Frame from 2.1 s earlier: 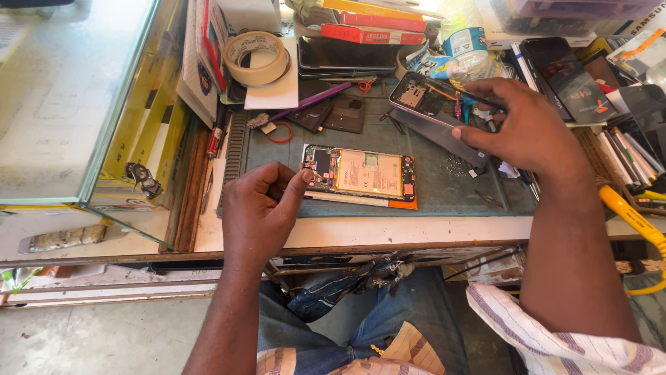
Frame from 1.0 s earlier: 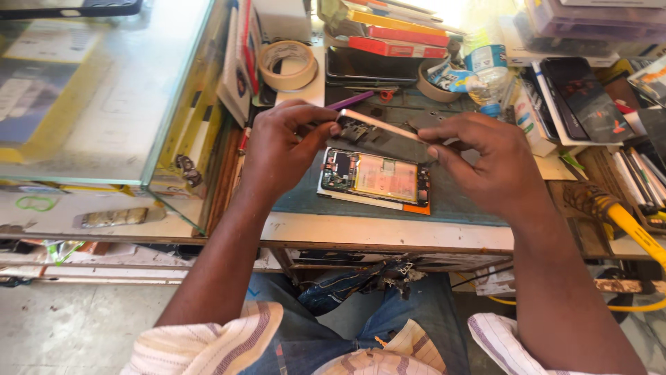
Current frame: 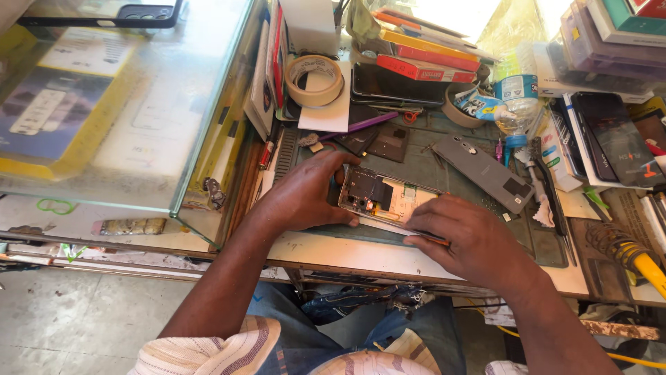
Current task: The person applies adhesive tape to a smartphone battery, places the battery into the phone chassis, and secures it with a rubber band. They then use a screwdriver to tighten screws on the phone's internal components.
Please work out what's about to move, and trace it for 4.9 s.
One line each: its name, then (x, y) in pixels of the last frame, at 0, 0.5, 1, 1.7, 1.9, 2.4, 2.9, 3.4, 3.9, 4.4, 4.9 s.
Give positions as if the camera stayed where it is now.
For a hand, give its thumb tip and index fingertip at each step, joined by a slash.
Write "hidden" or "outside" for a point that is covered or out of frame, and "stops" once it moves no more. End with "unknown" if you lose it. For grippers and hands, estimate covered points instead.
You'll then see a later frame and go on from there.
phone midframe with silver rim: (395, 203) (383, 194) (383, 193) (379, 191) (380, 190) (379, 192) (377, 191) (377, 191) (378, 189) (379, 191) (390, 195)
right hand: (411, 242)/(412, 228) (387, 213)/(387, 203) (387, 213)/(386, 201) (388, 210)/(384, 202) (388, 211)/(379, 201) (394, 209)/(375, 200) (392, 210)/(373, 200) (397, 210)/(370, 203) (396, 208)/(373, 207) (397, 211)/(375, 206) (413, 197)/(396, 186)

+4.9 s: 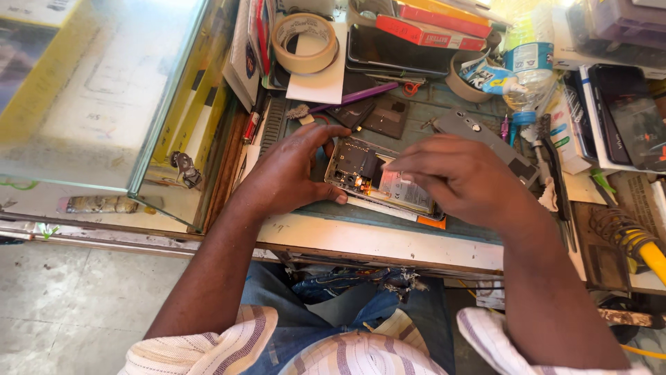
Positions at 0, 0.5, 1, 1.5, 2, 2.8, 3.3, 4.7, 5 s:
opened smartphone with exposed battery: (385, 180) (385, 180) (385, 180) (385, 180) (393, 189) (401, 180) (400, 201) (415, 190) (402, 183)
phone midframe with silver rim: (385, 179) (388, 183) (384, 182) (390, 185) (393, 188) (401, 179) (398, 199) (415, 188) (403, 180)
left hand: (342, 206)/(348, 131) (345, 211)/(349, 137) (347, 215)/(349, 137) (346, 219)/(351, 138) (350, 214)/(353, 135) (359, 218)/(294, 145) (311, 205)/(374, 144) (399, 168)/(424, 156) (385, 158)/(418, 152)
right hand: (410, 182)/(392, 169) (403, 220)/(402, 182) (380, 211)/(382, 202) (423, 229)/(423, 168) (420, 230)/(418, 162) (424, 222)/(437, 160) (421, 253)/(444, 179) (435, 255)/(445, 191) (437, 231)/(434, 197)

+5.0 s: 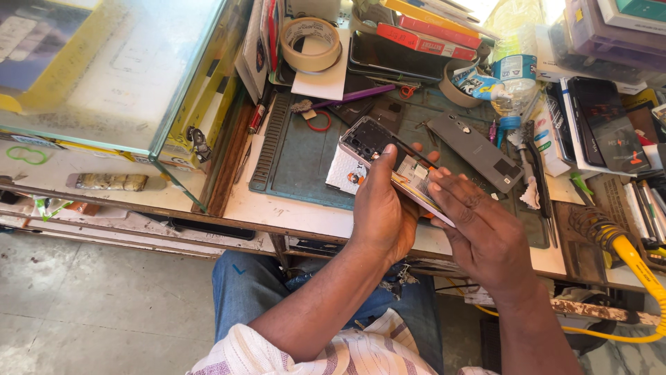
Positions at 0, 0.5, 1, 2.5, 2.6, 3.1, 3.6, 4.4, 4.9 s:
opened smartphone with exposed battery: (402, 170) (410, 177) (419, 329) (424, 322) (419, 324) (404, 294) (408, 293) (395, 253) (400, 238)
phone midframe with silver rim: (402, 170) (410, 177) (419, 331) (424, 327) (419, 328) (403, 298) (408, 297) (395, 257) (400, 240)
left hand: (386, 149)/(416, 146) (398, 151)/(431, 154) (437, 335)/(434, 340) (431, 306)/(452, 322) (428, 307)/(451, 334) (395, 264)/(435, 256) (392, 263)/(428, 252) (368, 222)/(415, 211) (371, 203)/(416, 186)
right hand: (432, 217)/(431, 183) (470, 237)/(457, 183) (457, 303)/(419, 281) (474, 297)/(443, 285) (470, 301)/(448, 297) (476, 294)/(459, 307) (445, 294)/(425, 307) (453, 306)/(421, 311) (458, 327)/(417, 316)

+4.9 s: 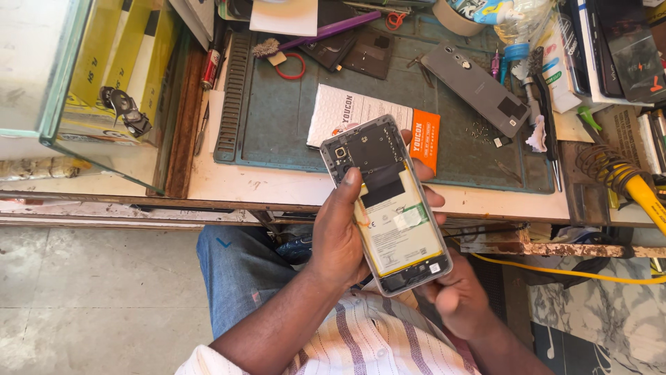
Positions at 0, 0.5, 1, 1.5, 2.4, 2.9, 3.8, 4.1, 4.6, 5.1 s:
opened smartphone with exposed battery: (386, 206) (398, 198) (398, 188) (400, 154) (430, 136) (413, 171) (376, 170) (392, 188) (399, 223) (402, 240)
phone midframe with silver rim: (386, 206) (398, 198) (398, 188) (400, 154) (435, 116) (413, 171) (376, 170) (392, 188) (399, 223) (402, 240)
red rubber band: (394, 20) (394, 20) (394, 20) (394, 20) (394, 20) (394, 20) (394, 20) (394, 20) (394, 20) (410, 38)
left hand: (349, 168)/(402, 141) (358, 163)/(414, 144) (373, 173)/(412, 145) (377, 135)/(413, 122) (387, 97)/(402, 76) (388, 167)/(393, 154) (315, 135)/(395, 99) (358, 141)/(416, 115) (373, 178)/(425, 159) (383, 197)/(435, 176)
right hand: (452, 295)/(407, 283) (413, 298)/(406, 299) (421, 260)/(401, 258) (418, 201)/(443, 155) (466, 158)/(456, 121) (443, 196)/(442, 167) (498, 244)/(512, 219) outside (580, 125)/(605, 96) (428, 14)/(404, 11)

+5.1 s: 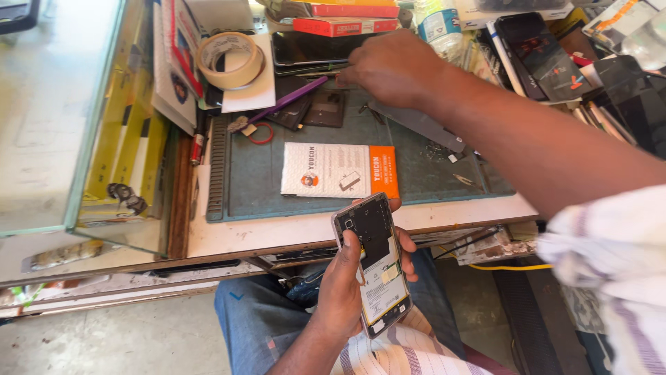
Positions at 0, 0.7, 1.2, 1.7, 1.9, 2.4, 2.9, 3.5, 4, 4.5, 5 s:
opened smartphone with exposed battery: (373, 265) (338, 228) (365, 250) (367, 280) (352, 278) (367, 281) (375, 286) (354, 297) (411, 312) (385, 286) (371, 300)
phone midframe with silver rim: (373, 265) (338, 228) (365, 250) (367, 280) (352, 278) (367, 281) (375, 286) (354, 297) (411, 312) (385, 286) (371, 300)
red rubber band: (356, 96) (375, 124) (402, 202) (408, 224) (408, 223) (422, 217) (418, 239) (414, 262) (422, 297) (384, 294) (376, 264)
left hand: (344, 231)/(393, 204) (336, 208)/(359, 163) (367, 232)/(400, 208) (357, 282)/(405, 244) (342, 276)/(392, 250) (358, 284)/(402, 268) (395, 282)/(395, 243) (359, 293)/(385, 260) (391, 342)/(411, 284) (390, 304)/(393, 258) (386, 289)/(399, 279)
right hand: (361, 81)/(344, 82) (392, 130)/(378, 115) (413, 203)/(411, 202) (402, 232)/(401, 215) (440, 220)/(432, 219) (462, 181)/(445, 143) (380, 298)/(369, 259) (532, 244)/(517, 265) (481, 328)/(421, 253) (406, 323)/(409, 307) (415, 275)/(419, 263)

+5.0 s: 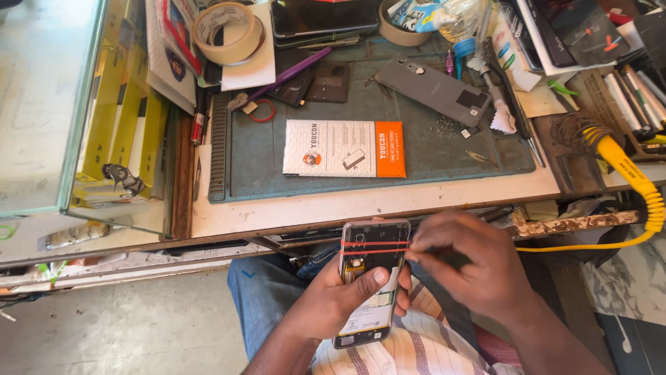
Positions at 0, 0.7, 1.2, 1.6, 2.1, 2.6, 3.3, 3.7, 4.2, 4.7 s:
opened smartphone with exposed battery: (369, 283) (373, 281) (380, 287) (380, 285) (376, 285) (378, 285) (377, 280) (346, 234) (334, 331) (308, 288)
phone midframe with silver rim: (369, 283) (373, 281) (380, 287) (380, 285) (376, 285) (378, 285) (377, 280) (346, 234) (334, 331) (308, 288)
red rubber band: (376, 247) (376, 238) (383, 244) (383, 246) (379, 246) (381, 244) (378, 238) (328, 213) (316, 368) (319, 330)
left hand: (385, 273)/(399, 262) (383, 262)/(403, 259) (358, 246)/(414, 266) (345, 232)/(412, 257) (342, 237)/(410, 254) (342, 233)/(411, 251) (338, 232)/(411, 251) (272, 239)/(349, 168) (305, 286)/(387, 290) (299, 267)/(336, 240)
right hand: (417, 258)/(421, 245) (415, 247)/(415, 229) (418, 256)/(421, 234) (417, 259)/(409, 218) (416, 259)/(409, 217) (416, 257)/(418, 243) (420, 241)/(419, 230) (407, 279)/(388, 249) (381, 287)/(358, 270) (250, 118)/(259, 111)

